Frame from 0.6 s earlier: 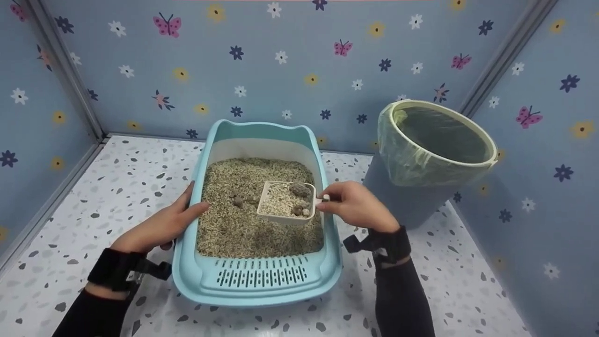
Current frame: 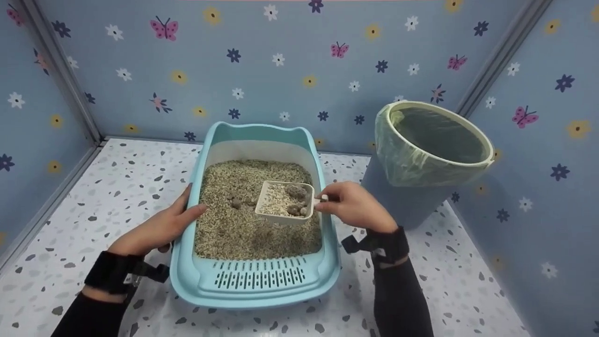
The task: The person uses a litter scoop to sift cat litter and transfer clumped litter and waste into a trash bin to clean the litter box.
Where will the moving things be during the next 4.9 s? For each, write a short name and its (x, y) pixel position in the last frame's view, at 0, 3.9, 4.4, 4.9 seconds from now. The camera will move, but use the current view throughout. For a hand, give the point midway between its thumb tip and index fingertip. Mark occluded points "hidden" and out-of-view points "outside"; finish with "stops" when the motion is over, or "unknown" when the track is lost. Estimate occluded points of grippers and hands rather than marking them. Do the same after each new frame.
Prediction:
white slotted litter scoop: (286, 202) (273, 207) (291, 209) (286, 210)
bunch of gray-brown litter clumps: (297, 200) (280, 207) (294, 209) (290, 210)

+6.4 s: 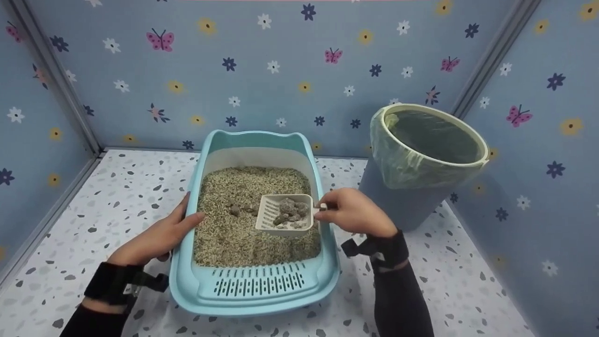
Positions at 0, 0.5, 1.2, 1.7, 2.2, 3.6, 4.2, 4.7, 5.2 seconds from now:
white slotted litter scoop: (286, 213) (277, 217) (285, 210) (284, 209) (282, 202) (365, 125) (416, 119) (433, 128) (436, 135)
bunch of gray-brown litter clumps: (291, 213) (280, 215) (291, 209) (290, 207) (288, 200) (368, 126) (419, 120) (436, 129) (441, 136)
right hand: (306, 213) (304, 214) (307, 209) (306, 209) (305, 203) (387, 137) (435, 134) (452, 140) (455, 145)

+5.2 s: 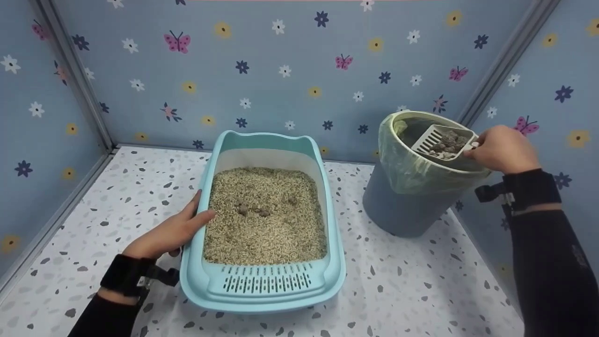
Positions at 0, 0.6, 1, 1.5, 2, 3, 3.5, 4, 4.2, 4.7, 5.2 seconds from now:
white slotted litter scoop: (444, 143) (444, 145) (447, 143) (446, 139) (439, 134) (446, 132) (410, 132) (324, 174) (307, 184) (303, 196) (310, 206)
bunch of gray-brown litter clumps: (448, 144) (447, 146) (423, 149) hidden hidden hidden hidden hidden hidden hidden hidden
right hand: (462, 153) (466, 151) (473, 149) (469, 139) (463, 132) (473, 143) (433, 150) (349, 176) (328, 180) (310, 173) (303, 175)

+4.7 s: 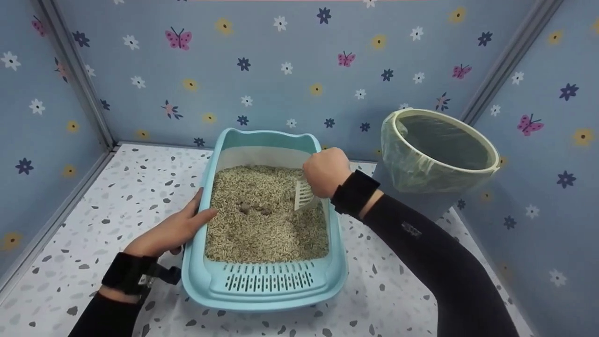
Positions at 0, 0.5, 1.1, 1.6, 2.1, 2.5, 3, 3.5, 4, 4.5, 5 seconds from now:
white slotted litter scoop: (305, 194) (312, 204) (300, 200) (293, 204) (278, 206) (266, 207) (251, 205) (247, 205) (242, 205) (241, 205) (237, 206)
small bunch of gray-brown litter clumps: (254, 209) (254, 209) (254, 209) (254, 209) (254, 209) (254, 209) (243, 205) stops
right hand: (312, 171) (305, 173) (297, 177) (298, 173) (285, 186) (276, 192) (266, 197) (261, 201) (256, 203) stops

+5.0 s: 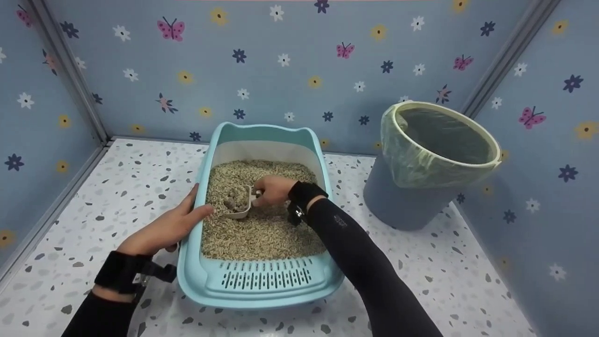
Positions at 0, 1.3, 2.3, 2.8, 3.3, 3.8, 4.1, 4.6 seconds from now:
white slotted litter scoop: (234, 201) (230, 190) (243, 167) (253, 157) (269, 165) (284, 180) (289, 182) (290, 187)
small bunch of gray-brown litter clumps: (234, 202) (234, 195) (248, 170) (259, 162) (276, 170) (293, 185) (301, 187) (303, 193)
right hand: (252, 197) (245, 187) (261, 175) (273, 167) (290, 177) (304, 192) (308, 194) (309, 196)

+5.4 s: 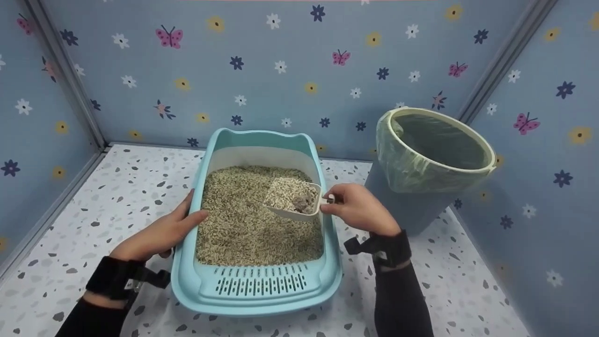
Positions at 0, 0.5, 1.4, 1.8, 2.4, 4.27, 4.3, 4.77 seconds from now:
white slotted litter scoop: (294, 199) (283, 202) (281, 208) (278, 199) (276, 209) (283, 210) (283, 210) (275, 207)
small bunch of gray-brown litter clumps: (301, 201) (290, 205) (293, 212) (290, 201) (289, 209) (286, 211) (286, 211) (282, 207)
right hand: (313, 204) (308, 206) (304, 210) (304, 207) (302, 211) unknown

